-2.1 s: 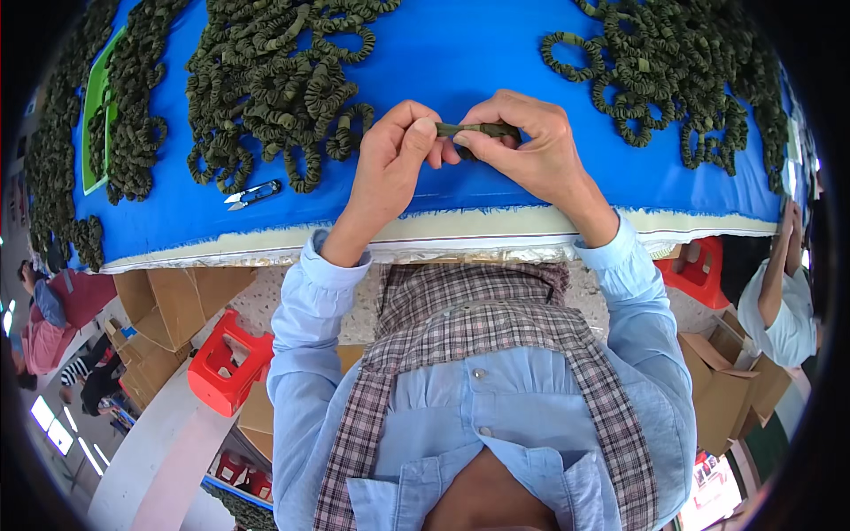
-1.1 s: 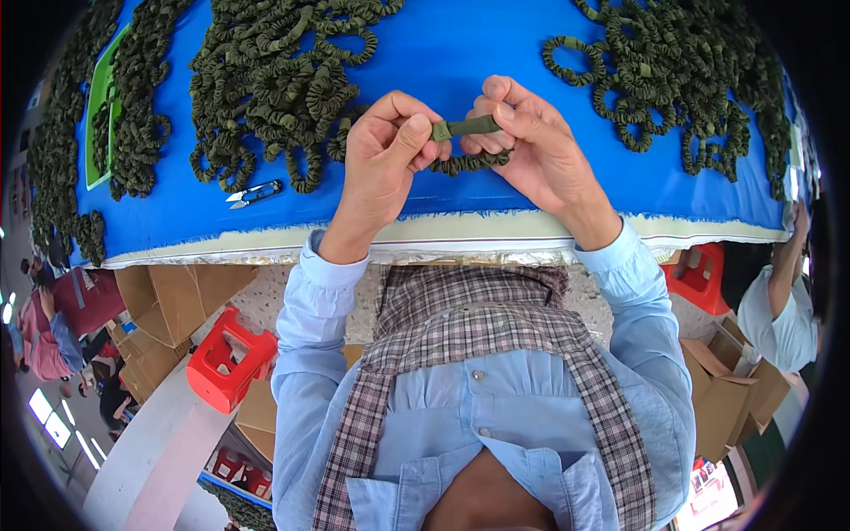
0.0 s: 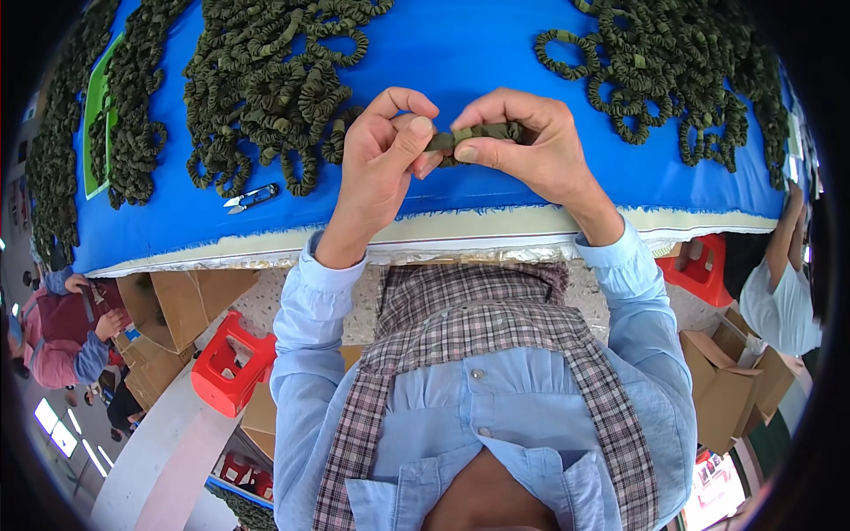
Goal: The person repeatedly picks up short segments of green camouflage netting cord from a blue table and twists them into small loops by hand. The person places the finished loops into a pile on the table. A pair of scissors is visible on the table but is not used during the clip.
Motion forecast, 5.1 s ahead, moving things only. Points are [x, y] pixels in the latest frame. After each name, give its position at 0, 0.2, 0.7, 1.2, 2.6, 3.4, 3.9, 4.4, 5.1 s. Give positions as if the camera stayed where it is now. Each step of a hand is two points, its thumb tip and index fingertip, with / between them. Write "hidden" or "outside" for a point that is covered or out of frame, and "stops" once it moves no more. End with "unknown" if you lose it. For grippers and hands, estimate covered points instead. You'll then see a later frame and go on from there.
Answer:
green ruched fabric loop: [475, 142] [473, 139] [476, 139] [476, 141] [427, 119] [483, 114] [672, 33] hidden hidden
left hand: [424, 118]/[429, 109] [433, 119]/[433, 107] [441, 125]/[443, 140] [436, 120]/[442, 105] [397, 64]/[397, 68] [485, 100]/[486, 78] [469, 125]/[474, 109] [470, 135]/[475, 117] [438, 115]/[445, 91]
right hand: [464, 149]/[457, 126] [467, 146]/[456, 108] [465, 150]/[459, 120] [467, 143]/[464, 129] [466, 157]/[489, 159] [517, 123]/[528, 124] [663, 21]/[679, 17] outside outside

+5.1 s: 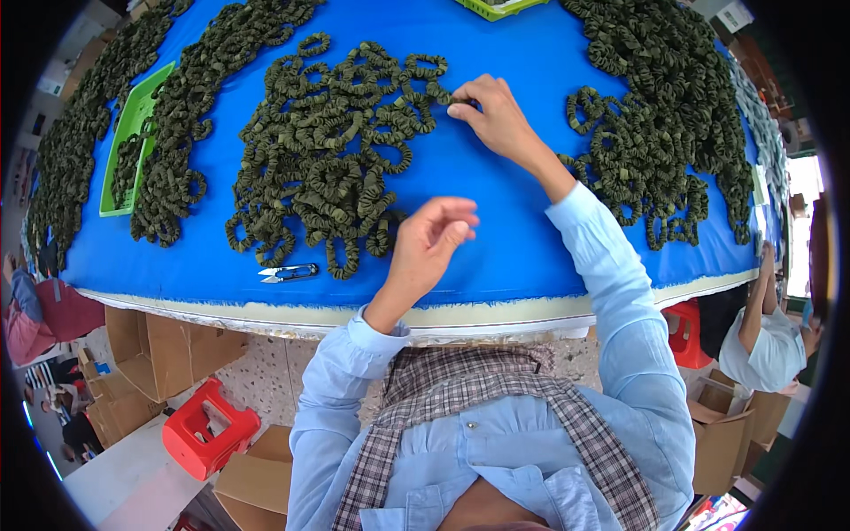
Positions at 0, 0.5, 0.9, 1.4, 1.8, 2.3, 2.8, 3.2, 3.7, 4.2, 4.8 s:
green ruched fabric loop: [454, 98] [486, 226] [505, 230] [505, 224] [502, 224] [507, 220] [512, 230] [512, 242] [508, 235] [509, 239] [516, 240]
left hand: [467, 225]/[471, 206] [462, 210]/[463, 194] [476, 216]/[479, 202] [458, 209]/[463, 195] [456, 207]/[457, 192] [460, 207]/[464, 192] [464, 201]/[474, 196] [482, 212]/[485, 202] [456, 221]/[463, 216] [468, 225]/[462, 239] [494, 224]/[493, 227]
right hand: [455, 108]/[458, 98] [509, 205]/[483, 215] [520, 216]/[500, 217] [524, 205]/[505, 216] [523, 204]/[504, 216] [533, 195]/[523, 197] [534, 195]/[514, 206] [519, 213]/[512, 235] [538, 203]/[533, 217] [539, 214]/[537, 233] [535, 215]/[537, 235]

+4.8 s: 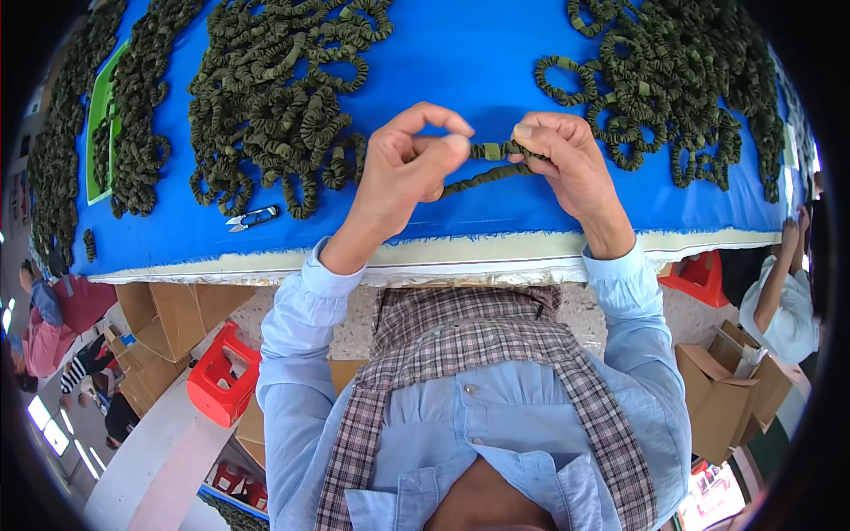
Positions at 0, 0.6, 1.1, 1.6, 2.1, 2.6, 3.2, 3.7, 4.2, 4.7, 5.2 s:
green ruched fabric loop: [486, 163] [481, 155] [477, 155] [474, 159] [467, 158] [479, 155] [477, 144] [476, 154] [482, 149] [477, 161] [488, 155]
left hand: [463, 142]/[463, 146] [471, 152]/[468, 144] [485, 159]/[481, 126] [487, 155]/[483, 145] [458, 152]/[455, 146] [469, 136]/[472, 121] [442, 141]/[446, 138] [437, 135]/[451, 123] [487, 145]/[479, 141] [447, 158]/[457, 131] [464, 150]/[474, 136]
right hand: [521, 130]/[526, 155] [518, 125]/[527, 152] [520, 128]/[518, 144] [507, 143]/[504, 155] [509, 141]/[501, 149] [521, 129]/[520, 144] [538, 113]/[530, 121] [519, 131]/[510, 139] [520, 126]/[514, 140] [499, 136]/[496, 152] [526, 123]/[522, 138]

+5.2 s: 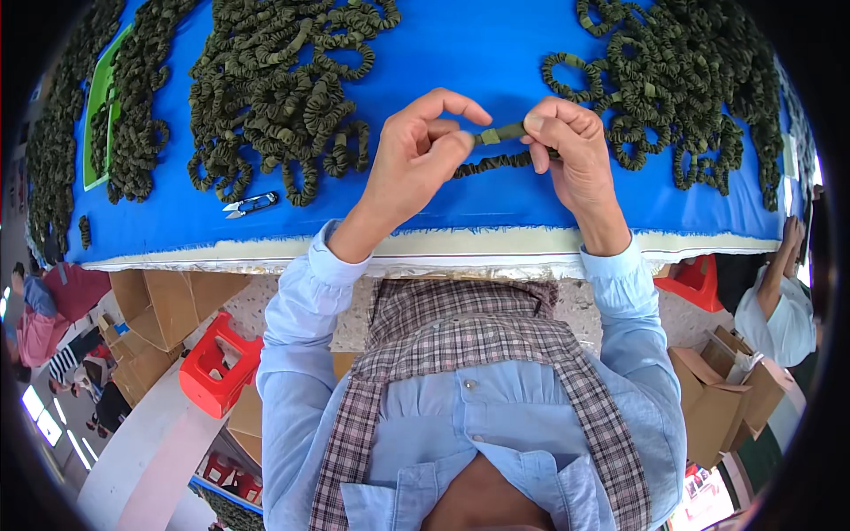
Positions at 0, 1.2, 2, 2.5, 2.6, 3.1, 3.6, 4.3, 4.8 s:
green ruched fabric loop: [494, 147] [497, 140] [487, 143] [486, 150] [485, 150] [494, 147] [481, 160] stops
left hand: [471, 141]/[481, 128] [467, 105]/[476, 114] [461, 145]/[465, 135] [441, 143]/[462, 125] [450, 144]/[466, 125] [470, 155]/[474, 137] [447, 160]/[481, 124] [454, 141]/[475, 122] [464, 156]/[461, 145]
right hand: [533, 118]/[529, 131] [540, 115]/[535, 128] [532, 117]/[536, 135] [531, 128]/[528, 140] [526, 124]/[527, 141] [544, 122]/[543, 136] [509, 145]/[508, 155] [517, 127]/[511, 136] [514, 132]/[512, 140]

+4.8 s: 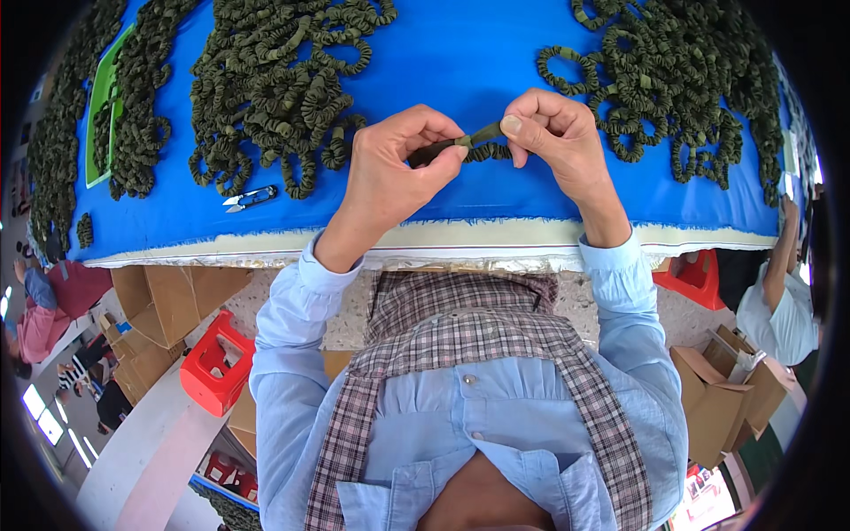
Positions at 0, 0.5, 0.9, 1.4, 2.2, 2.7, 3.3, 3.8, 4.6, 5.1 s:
green ruched fabric loop: [473, 145] [472, 139] [471, 138] [476, 130] [463, 134] [471, 136] [453, 103] [452, 124] [554, 66] hidden
left hand: [460, 147]/[457, 136] [448, 133]/[463, 102] [435, 132]/[455, 103] [453, 124]/[470, 108] [459, 135]/[457, 117] [467, 139]/[462, 128] [429, 99]/[432, 95] [457, 104]/[455, 88] [437, 85]/[445, 71] [441, 89]/[445, 81]
right hand: [509, 122]/[507, 130] [501, 127]/[491, 138] [501, 122]/[492, 128] [515, 102]/[507, 109] [496, 119]/[490, 120] [501, 118]/[501, 127] [474, 114]/[467, 101] [461, 132]/[476, 127] [571, 66]/[568, 73] [526, 57]/[527, 40]

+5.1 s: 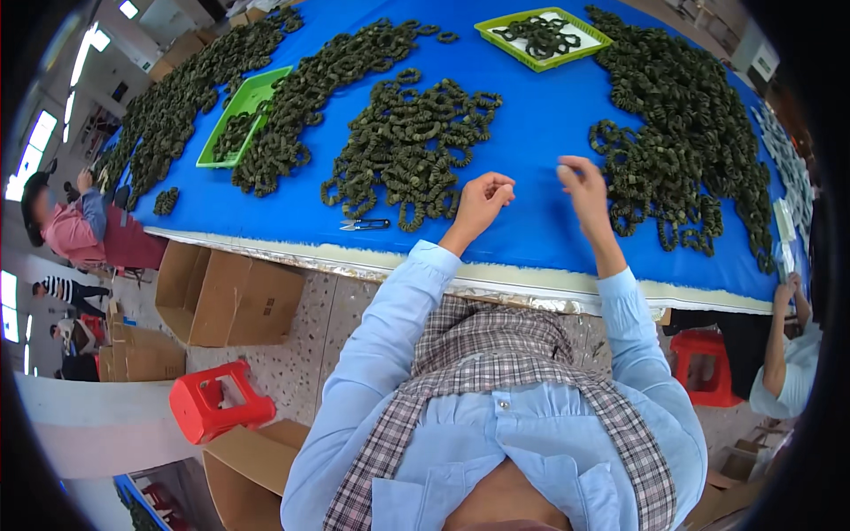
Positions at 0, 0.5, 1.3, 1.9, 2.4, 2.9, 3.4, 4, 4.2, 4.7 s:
green ruched fabric loop: hidden [484, 127] [507, 176] [505, 180] [525, 195] stops
left hand: [509, 187]/[511, 185] [508, 188]/[512, 185] [494, 178]/[494, 174] [495, 182]/[497, 169] [506, 186]/[513, 182] [530, 197]/[529, 189] [507, 196]/[519, 181] [528, 206]/[530, 193] [521, 200]/[520, 192] [524, 204]/[526, 185]
right hand: [560, 170]/[561, 160] [489, 123]/[492, 114] [510, 179]/[510, 176] [522, 168]/[514, 178] [547, 176]/[544, 195] [538, 186]/[537, 205] [534, 196]/[534, 207] [540, 190]/[538, 200] [546, 188]/[542, 198] [537, 190]/[533, 204]

